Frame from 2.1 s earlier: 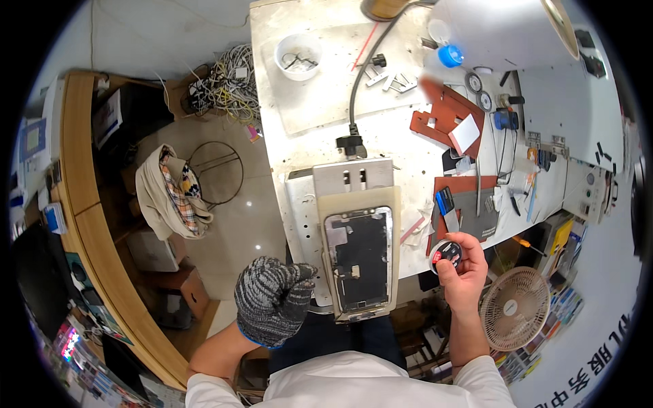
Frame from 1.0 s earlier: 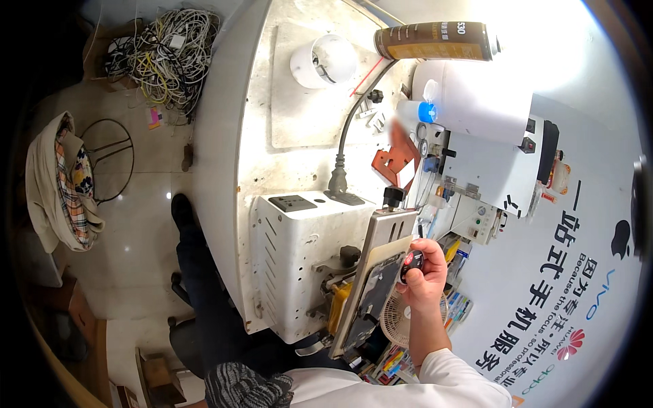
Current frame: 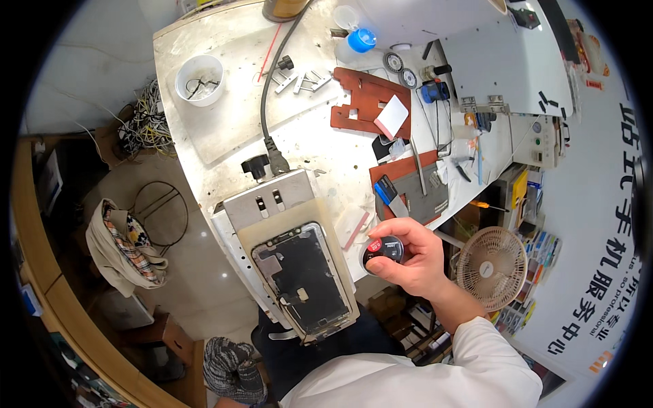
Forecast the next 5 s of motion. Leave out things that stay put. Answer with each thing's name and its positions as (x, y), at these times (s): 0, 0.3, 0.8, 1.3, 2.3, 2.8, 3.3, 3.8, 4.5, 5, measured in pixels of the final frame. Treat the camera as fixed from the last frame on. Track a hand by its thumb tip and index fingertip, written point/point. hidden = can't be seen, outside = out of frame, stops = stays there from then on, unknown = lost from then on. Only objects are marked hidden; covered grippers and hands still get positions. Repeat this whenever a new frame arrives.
small black wire spool with red label: (383, 252) (392, 265) (402, 280) (410, 276) (382, 250) (366, 248) (382, 265) (394, 282) (408, 300) (410, 283)
left hand: (258, 339)/(255, 333) (248, 337)/(246, 332) (239, 311)/(237, 307) (254, 307)/(253, 303) (253, 359)/(250, 354) (253, 369)/(249, 366) (244, 354)/(243, 363) (244, 332)/(242, 357) (248, 309)/(243, 304) (214, 343)/(210, 336)
right hand: (370, 266)/(372, 234) (378, 282)/(383, 250) (388, 293)/(395, 266) (399, 286)/(406, 259) (369, 261)/(377, 228) (354, 263)/(357, 228) (370, 277)/(373, 248) (383, 295)/(388, 268) (398, 311)/(405, 287) (399, 292)/(408, 267)

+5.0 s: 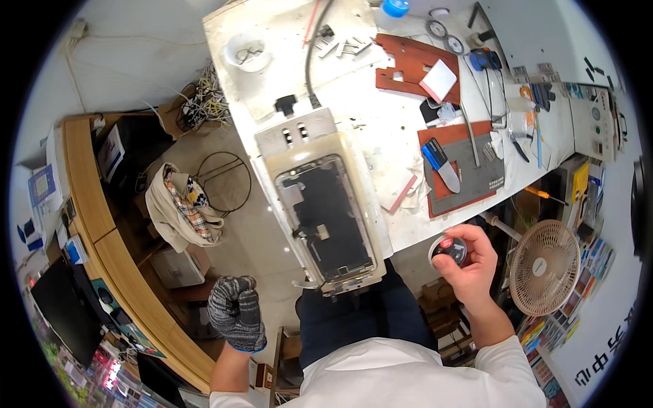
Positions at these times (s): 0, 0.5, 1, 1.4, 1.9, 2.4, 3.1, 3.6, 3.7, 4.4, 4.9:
small black wire spool with red label: (448, 252) (469, 232) (491, 296) (372, 366) (370, 371) outside hidden outside outside outside (369, 351)
left hand: (241, 288)/(239, 282) (242, 300)/(240, 275) (331, 350)/(349, 298) (341, 374)/(337, 342) outside/(268, 388) (218, 354)/(204, 342) outside unknown
right hand: (435, 260)/(448, 234) (460, 237)/(466, 211) (491, 288)/(488, 289) (354, 364)/(361, 362) (327, 366)/(334, 365) (346, 12)/(358, 2) unknown

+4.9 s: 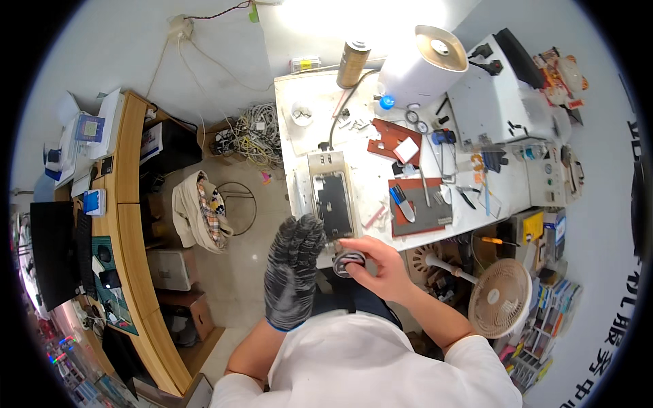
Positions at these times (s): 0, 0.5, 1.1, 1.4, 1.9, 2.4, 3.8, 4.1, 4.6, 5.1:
small black wire spool with red label: (349, 262) (348, 165) (331, 148) (347, 144) (349, 146) (347, 145) (339, 147) (340, 147) (347, 151) (341, 147)
left hand: (287, 256)/(295, 229) (308, 199)/(308, 191) (262, 192)/(256, 181) (302, 199)/(302, 195) (301, 201)/(302, 202) (305, 206)/(305, 206) (310, 246)/(313, 230) (311, 247)/(311, 232) (315, 242)/(311, 230) (318, 240)/(311, 229)
right hand: (352, 266)/(344, 242) (346, 168)/(340, 150) (325, 162)/(320, 131) (339, 148)/(338, 132) (342, 150)/(342, 138) (341, 149)/(341, 136) (332, 157)/(336, 137) (332, 158)/(338, 137) (338, 163)/(348, 141) (331, 159)/(341, 137)

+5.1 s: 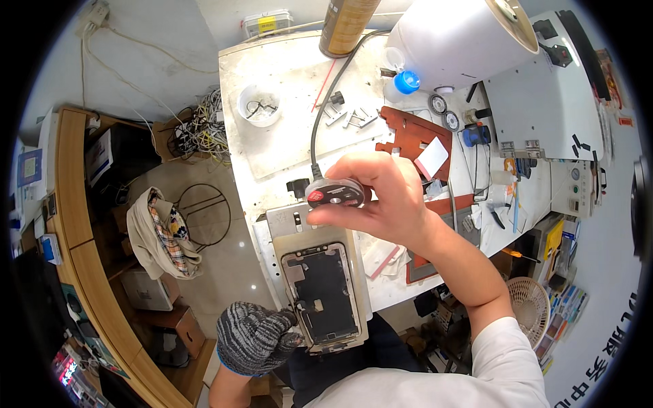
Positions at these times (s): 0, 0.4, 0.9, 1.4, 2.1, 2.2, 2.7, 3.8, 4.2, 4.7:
small black wire spool with red label: (336, 194) (338, 206) (389, 216) (395, 269) (381, 289) (384, 292) (402, 304) (407, 284) (398, 269) (394, 259)
left hand: (303, 334)/(291, 317) (302, 335)/(291, 319) (284, 318)/(281, 309) (252, 306)/(255, 311) (236, 316)/(237, 318) (237, 316)/(237, 316) (265, 320)/(258, 314) (253, 337)/(252, 338) (246, 358)/(248, 354) (253, 383)/(257, 381)
right hand: (315, 219)/(335, 172) (316, 226)/(344, 188) (363, 228)/(391, 195) (380, 273)/(387, 247) (370, 302)/(372, 270) (372, 304)/(375, 274) (389, 314)/(395, 289) (395, 291)/(410, 264) (399, 256)/(395, 241) (390, 251)/(386, 233)

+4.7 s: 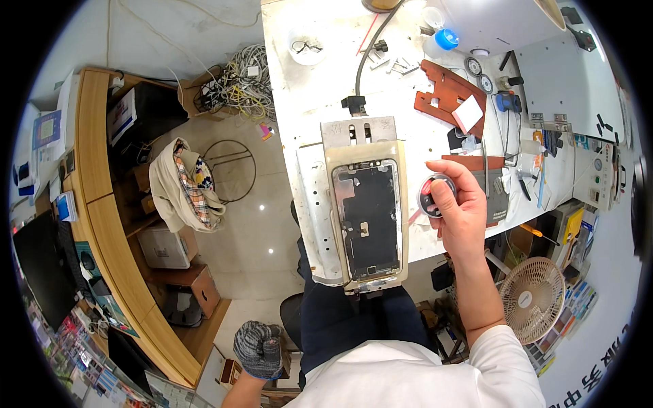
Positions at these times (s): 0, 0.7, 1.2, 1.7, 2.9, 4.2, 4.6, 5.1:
small black wire spool with red label: (438, 195) (441, 210) (427, 231) (433, 248) (448, 290) (439, 348) (450, 334) (446, 328)
left hand: (272, 334)/(276, 334) (258, 352)/(255, 356) (155, 243)/(151, 242) (161, 232)/(158, 231) (187, 230)/(181, 228) (293, 248)/(270, 236) (305, 248)/(286, 239) (293, 244)/(293, 235)
right hand: (435, 184)/(430, 169) (431, 218)/(431, 189) (418, 243)/(417, 214) (425, 258)/(423, 231) (437, 301)/(440, 274) (429, 354)/(430, 341) (443, 339)/(444, 323) (447, 332)/(444, 318)

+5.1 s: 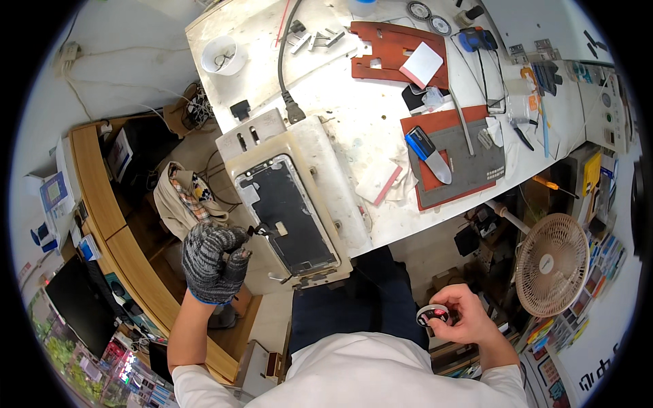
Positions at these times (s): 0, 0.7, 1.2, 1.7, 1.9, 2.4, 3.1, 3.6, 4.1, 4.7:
small black wire spool with red label: (433, 315) (446, 289) (484, 160) (460, 147) (454, 148) (423, 155) (364, 192) (356, 200) (369, 208) (390, 252)
left hand: (244, 247)/(240, 239) (257, 248)/(253, 239) (261, 254)/(257, 246) (274, 276)/(268, 265) (278, 286)/(270, 275) (288, 312)/(282, 303) (305, 341)/(302, 336) (242, 318)/(237, 318) (170, 241)/(164, 239) (192, 240)/(185, 239)
right hand: (435, 320)/(428, 305) (451, 288)/(448, 276) (479, 167)/(480, 135) (458, 149)/(450, 120) (451, 154)/(444, 122) (419, 168)/(410, 132) (354, 210)/(351, 170) (347, 216)/(346, 179) (361, 225)/(360, 190) (379, 265)/(382, 234)

